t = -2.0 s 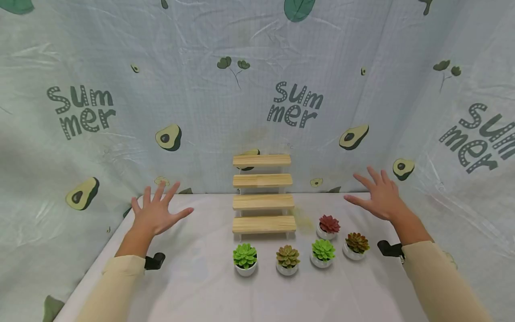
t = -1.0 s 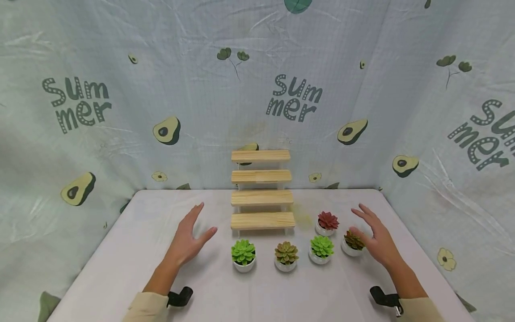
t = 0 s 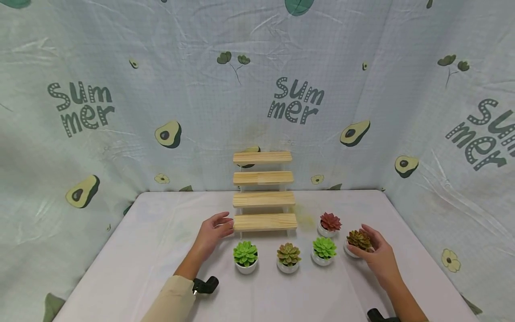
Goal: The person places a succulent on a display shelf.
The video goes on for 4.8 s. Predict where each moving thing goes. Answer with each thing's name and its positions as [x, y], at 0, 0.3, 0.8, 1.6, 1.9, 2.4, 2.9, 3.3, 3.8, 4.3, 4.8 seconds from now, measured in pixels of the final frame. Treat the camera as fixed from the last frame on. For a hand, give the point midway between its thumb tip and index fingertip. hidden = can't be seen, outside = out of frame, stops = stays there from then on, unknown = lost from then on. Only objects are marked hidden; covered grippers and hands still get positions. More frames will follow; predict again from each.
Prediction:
brown-orange succulent in white pot: [357, 243] [358, 244] [358, 243] [359, 242] [355, 236] [340, 220] [318, 207] [300, 195] [282, 185] [269, 173] [257, 161]
right hand: [352, 234] [351, 237] [352, 240] [352, 239] [348, 232] [334, 218] [311, 207] [294, 196] [278, 185] [263, 174] [252, 166]

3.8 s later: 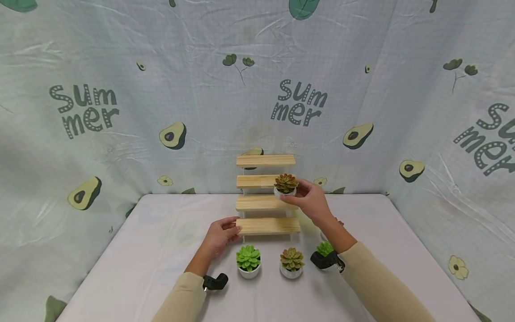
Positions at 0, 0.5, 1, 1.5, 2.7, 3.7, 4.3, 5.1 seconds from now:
brown-orange succulent in white pot: [286, 187] [272, 175] [260, 164] [256, 155] [252, 151] stops
right hand: [281, 188] [266, 176] [255, 168] [252, 157] [248, 152] [257, 154] [278, 170] [308, 208]

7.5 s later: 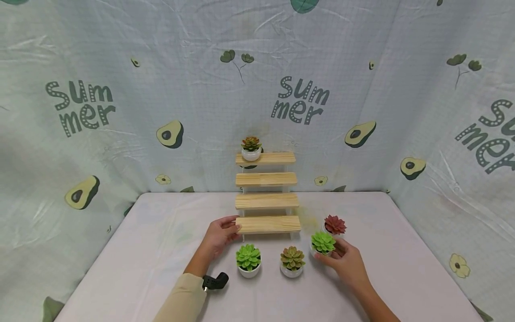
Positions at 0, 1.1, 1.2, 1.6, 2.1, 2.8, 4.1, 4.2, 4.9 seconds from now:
bright green succulent in white pot: [323, 245] [312, 220] [310, 216] [303, 202] [297, 182] [287, 160] [282, 148] stops
right hand: [317, 243] [306, 220] [304, 216] [298, 202] [292, 182] [284, 160] [279, 149] stops

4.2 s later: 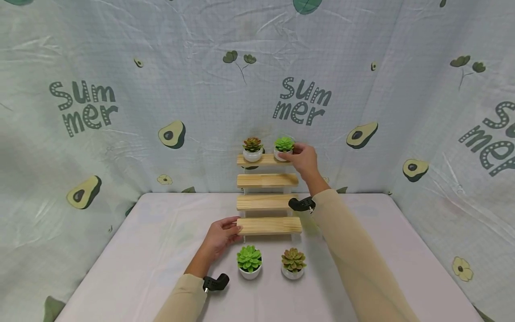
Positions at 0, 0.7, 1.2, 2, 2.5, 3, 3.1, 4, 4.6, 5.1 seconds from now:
red succulent in white pot: [333, 231] [333, 231] [333, 231] [333, 231] [333, 231] [333, 231] [335, 230] [336, 230] [326, 225] [321, 218]
right hand: [280, 150] [282, 150] [296, 162] [323, 199] [333, 219] [333, 226] [332, 227] [331, 230] [323, 225] [318, 218]

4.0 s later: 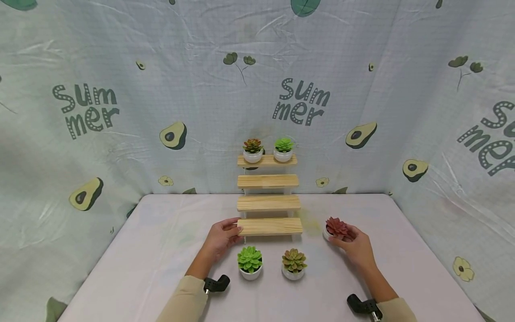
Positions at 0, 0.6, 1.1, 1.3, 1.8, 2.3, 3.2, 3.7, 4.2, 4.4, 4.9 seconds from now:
red succulent in white pot: [336, 230] [326, 225] [321, 218] [319, 215] [311, 204] [293, 193] [265, 176] [258, 175] stops
right hand: [331, 230] [323, 225] [318, 218] [316, 215] [306, 205] [290, 194] [261, 176] [254, 175] [252, 174] [251, 174] [264, 176]

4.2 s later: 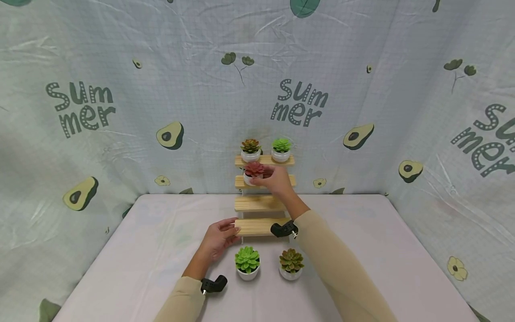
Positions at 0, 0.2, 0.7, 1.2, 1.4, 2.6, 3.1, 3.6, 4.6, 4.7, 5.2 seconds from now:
olive-green succulent in white pot: [291, 264] [291, 264] [291, 264] [291, 264] [291, 264] [291, 264] [291, 263] [290, 256] [291, 223] [290, 220] [289, 205]
right hand: [249, 174] [249, 174] [262, 177] [278, 200] [283, 215] [286, 263] [287, 263] [285, 256] [286, 225] [286, 221] [285, 206]

